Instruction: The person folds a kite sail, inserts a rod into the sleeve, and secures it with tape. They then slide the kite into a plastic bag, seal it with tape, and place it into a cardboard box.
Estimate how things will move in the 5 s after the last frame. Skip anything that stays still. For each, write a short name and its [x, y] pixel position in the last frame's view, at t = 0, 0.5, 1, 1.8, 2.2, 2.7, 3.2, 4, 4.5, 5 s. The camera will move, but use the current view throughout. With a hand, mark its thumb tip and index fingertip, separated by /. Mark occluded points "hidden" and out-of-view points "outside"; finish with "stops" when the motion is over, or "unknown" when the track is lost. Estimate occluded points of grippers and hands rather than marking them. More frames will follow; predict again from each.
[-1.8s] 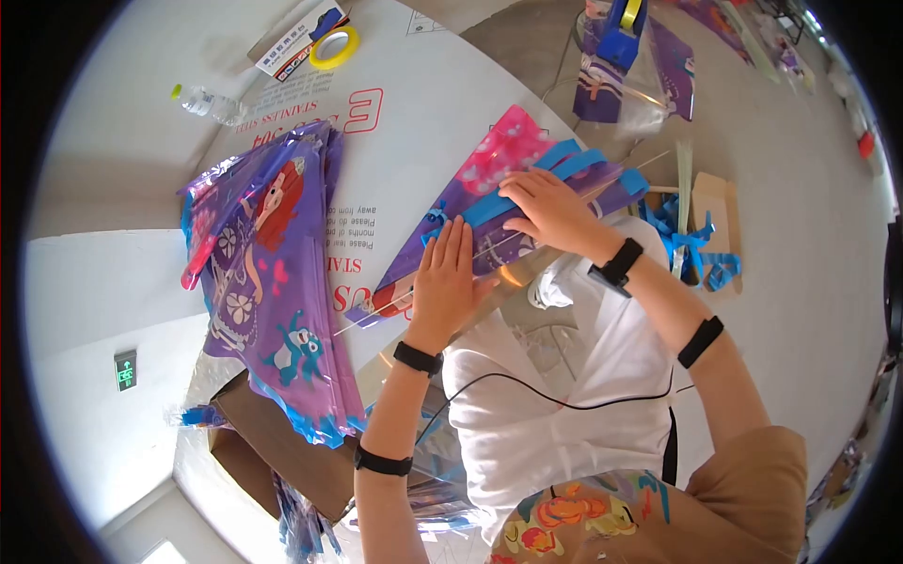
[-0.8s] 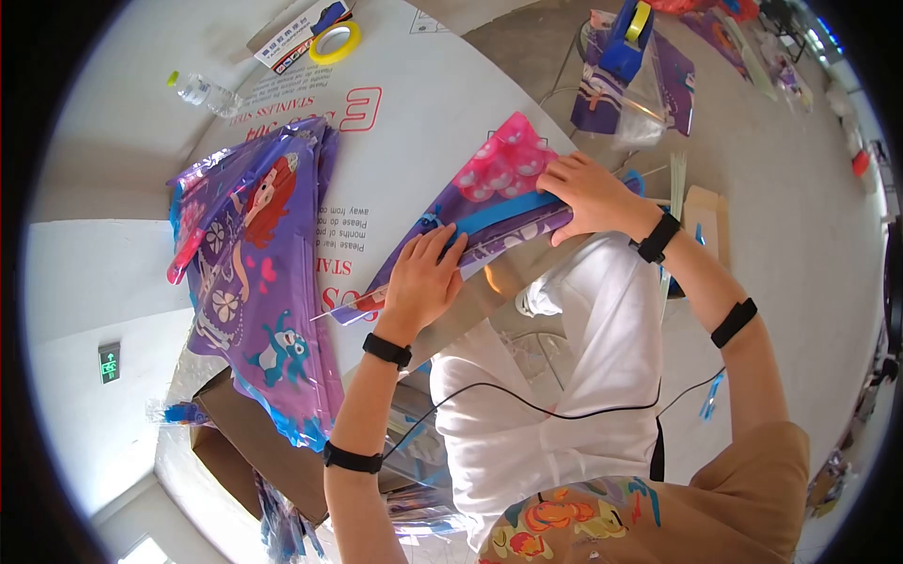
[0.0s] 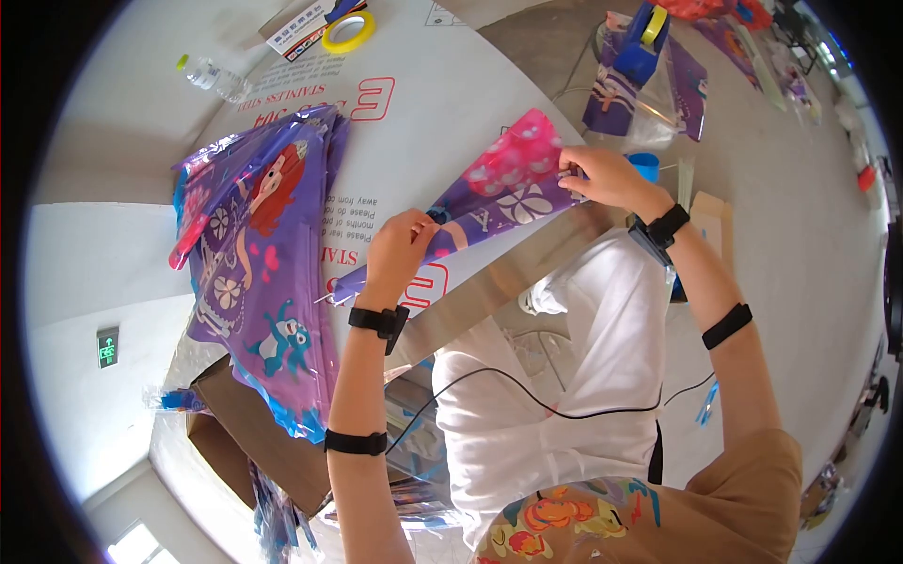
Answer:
purple rolled kite: [491, 209] [492, 208] [497, 205] [450, 382] [442, 495] [554, 492] [657, 344] [742, 260] [706, 136] [692, 130]
left hand: [433, 228]/[427, 229] [441, 230]/[427, 232] [464, 247]/[463, 227] [524, 402]/[523, 351] [519, 493]/[494, 455] [577, 509]/[575, 476] [690, 279]/[681, 233] [643, 120]/[627, 120] [645, 114]/[642, 124] [649, 120]/[646, 127]
right hand: [565, 184]/[569, 169] [569, 177]/[574, 164] [539, 226]/[523, 205] [583, 403]/[584, 376] [580, 492]/[582, 480] [619, 504]/[620, 489] [670, 416]/[670, 405] [724, 321]/[718, 318] [706, 145]/[695, 145] [691, 132]/[682, 137]

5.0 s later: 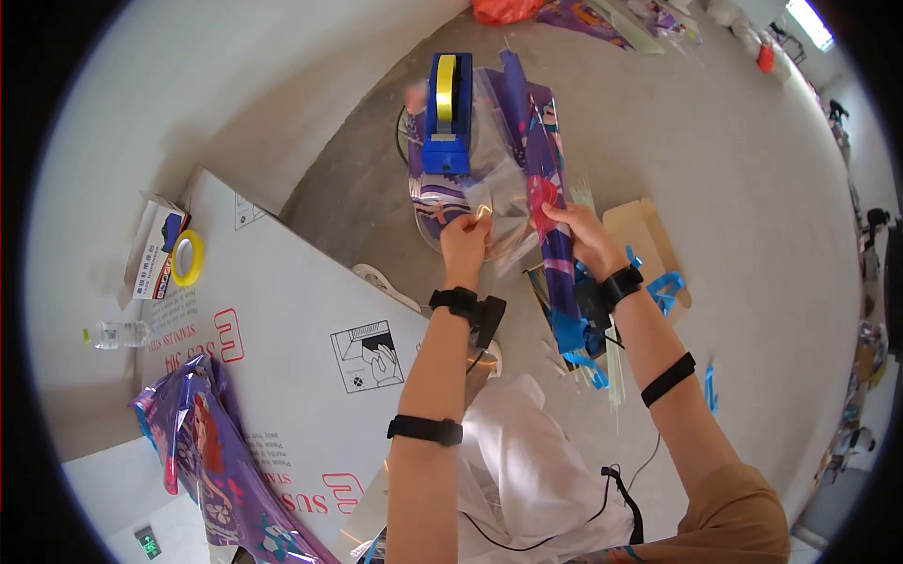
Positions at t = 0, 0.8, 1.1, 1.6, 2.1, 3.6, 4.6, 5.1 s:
purple rolled kite: [545, 197] [630, 113] [620, 112] [753, 150] [735, 383] outside outside outside
clear plastic bag: [501, 183] [537, 127] [552, 145] [623, 153] [641, 343] outside outside outside
left hand: [488, 215]/[489, 225] [467, 198]/[415, 186] [476, 154]/[412, 135] [478, 152]/[427, 144] [659, 460]/[666, 434] unknown
right hand: [543, 203]/[538, 211] [623, 129]/[618, 131] [617, 135]/[609, 138] [746, 157]/[735, 153] [708, 463]/[694, 453] outside outside outside

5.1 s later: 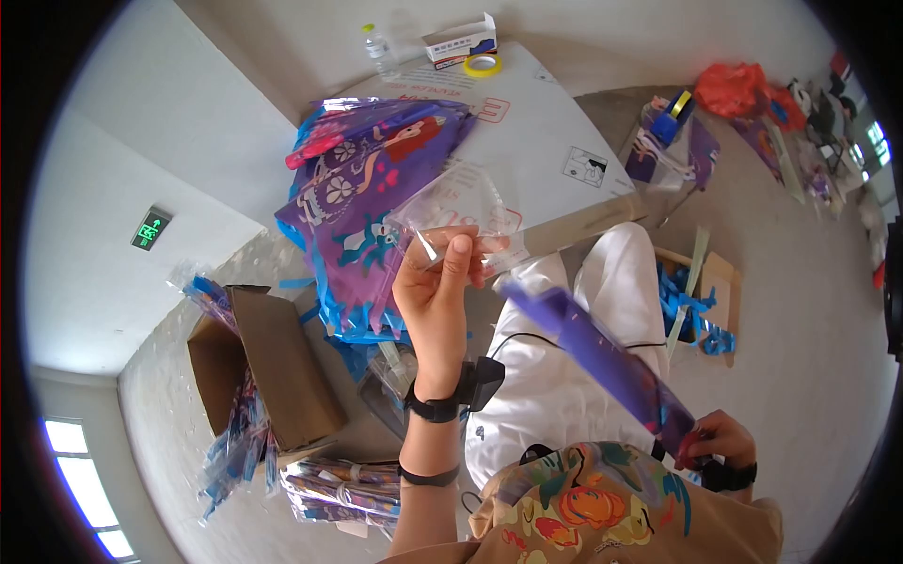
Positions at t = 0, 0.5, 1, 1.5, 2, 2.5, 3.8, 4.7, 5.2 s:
purple rolled kite: [628, 378] [622, 376] [609, 355] [605, 300] [632, 118] [585, 213] [573, 164] [570, 165] [563, 161]
clear plastic bag: [463, 211] [462, 224] [463, 215] [498, 203] [610, 43] [571, 164] [573, 169] [570, 170] [563, 169]
left hand: [459, 238]/[471, 234] [458, 249]/[478, 252] [470, 247]/[492, 222] [553, 261]/[547, 266] [608, 162]/[607, 160] [571, 236]/[572, 238] [574, 261]/[577, 261] [574, 281]/[575, 287] [559, 276]/[563, 282]
right hand: [689, 455]/[682, 448] [683, 458]/[676, 450] [669, 444]/[659, 438] [649, 376]/[642, 372] [641, 153]/[628, 153] [606, 290]/[599, 282] [582, 275]/[578, 274] [581, 282]/[584, 283] [585, 258]/[573, 265]

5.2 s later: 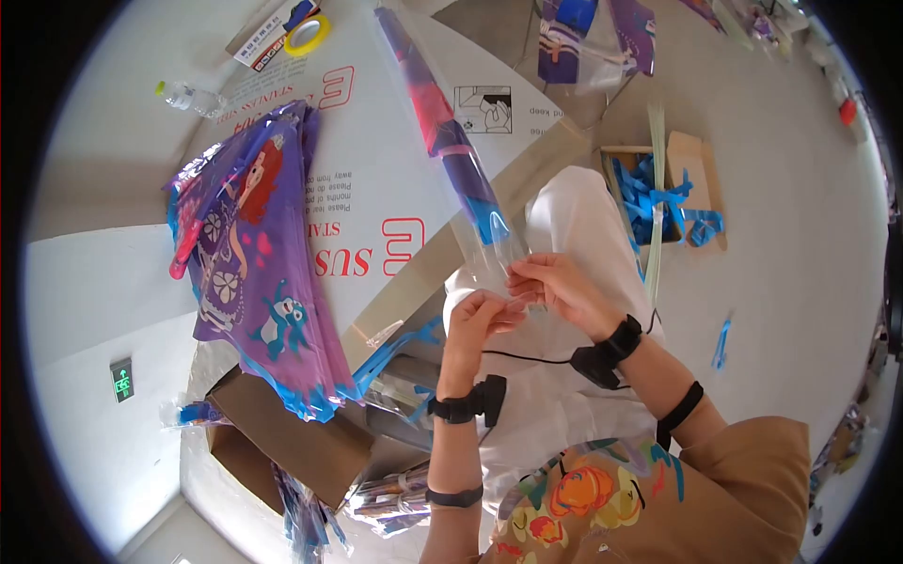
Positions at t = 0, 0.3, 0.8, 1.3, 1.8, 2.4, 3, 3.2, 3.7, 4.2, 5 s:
purple rolled kite: [442, 130] [435, 134] [437, 132] [433, 131] [430, 103] [447, 102] [448, 127] [457, 137] [333, 352] [272, 517] hidden
clear plastic bag: [446, 141] [439, 148] [443, 145] [439, 144] [438, 119] [454, 116] [453, 136] [461, 145] [341, 357] [275, 517] hidden
left hand: [494, 297]/[503, 299] [506, 304]/[500, 297] [510, 298]/[504, 292] [506, 299]/[496, 299] [447, 329]/[436, 322] [511, 282]/[501, 284] [494, 267]/[496, 280] [524, 275]/[522, 286] [430, 435]/[414, 384] [293, 526]/[280, 513] [312, 301]/[302, 296]
right hand: [520, 263]/[508, 268] [501, 273]/[497, 273] [510, 272]/[495, 242] [514, 274]/[503, 268] [535, 233]/[523, 230] [568, 246]/[570, 239] [547, 252]/[561, 238] [547, 268]/[540, 252] [465, 458]/[438, 415] [437, 484]/[409, 446] [546, 361]/[537, 340]

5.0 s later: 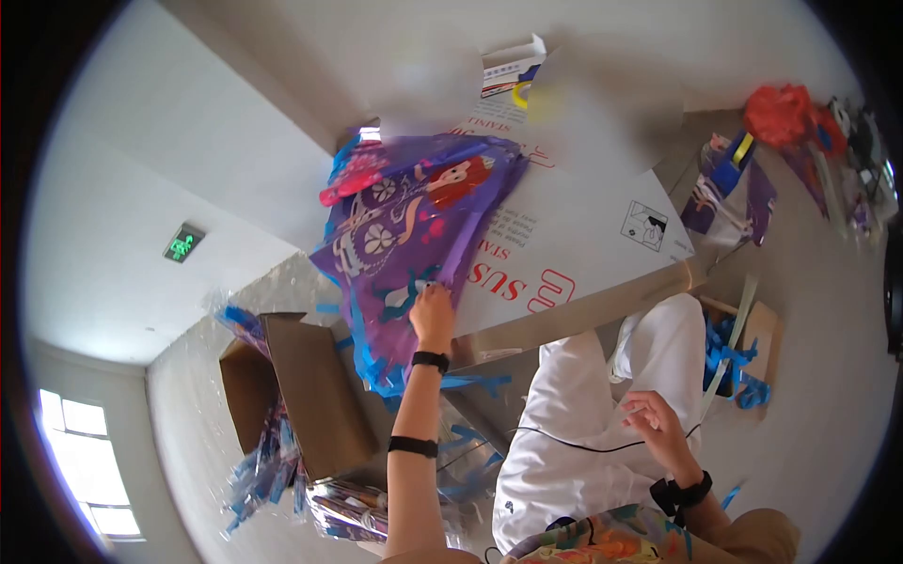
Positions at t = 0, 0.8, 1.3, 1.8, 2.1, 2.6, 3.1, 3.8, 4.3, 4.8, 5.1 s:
purple princess kite sail with blue tails: [409, 240] [556, 361] [464, 332] [517, 336] [557, 326] [581, 360] [624, 305] [595, 320] [596, 284] [560, 156] [546, 135]
left hand: [449, 297]/[442, 289] [409, 554]/[410, 539] [199, 529]/[198, 511] [490, 509]/[497, 503] [576, 490]/[584, 481] [589, 534]/[642, 464] [683, 471]/[671, 472] [732, 476]/[658, 384] [545, 384]/[546, 354] [506, 37]/[512, 78] outside
right hand: [632, 415]/[630, 399] [658, 293]/[678, 260] [715, 417]/[716, 387] [730, 353]/[684, 320] [658, 433]/[645, 388] [718, 451]/[719, 432] [786, 274]/[771, 221] [832, 354]/[839, 297] [726, 201]/[711, 139] [641, 383]/[689, 327] [675, 381]/[674, 348]

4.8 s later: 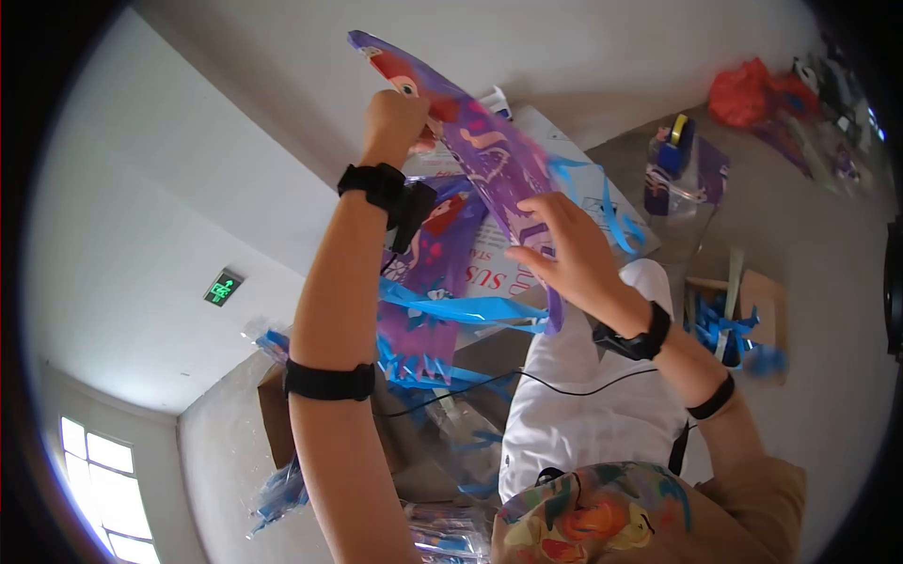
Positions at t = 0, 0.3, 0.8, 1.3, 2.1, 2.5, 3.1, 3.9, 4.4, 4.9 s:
purple princess kite sail with blue tails: [487, 162] [490, 155] [488, 183] [497, 177] [528, 149] [506, 150] [510, 139] [520, 151] [524, 164] [563, 165]
left hand: [421, 105]/[428, 122] [407, 71]/[413, 83] [402, 94]/[403, 99] [405, 102]/[408, 106] [429, 93]/[427, 99] [392, 92]/[389, 97] [378, 83]/[373, 88] [378, 84]/[375, 90] [423, 85]/[426, 91] [488, 85]/[487, 96]
right hand: [519, 247]/[531, 204] [587, 278]/[593, 266] [621, 275]/[615, 274] [627, 199]/[637, 178] [643, 182]/[653, 161] [657, 197]/[653, 185] [640, 173]/[650, 168] [659, 197]/[667, 195] [641, 171]/[648, 161] [633, 142]/[638, 151]

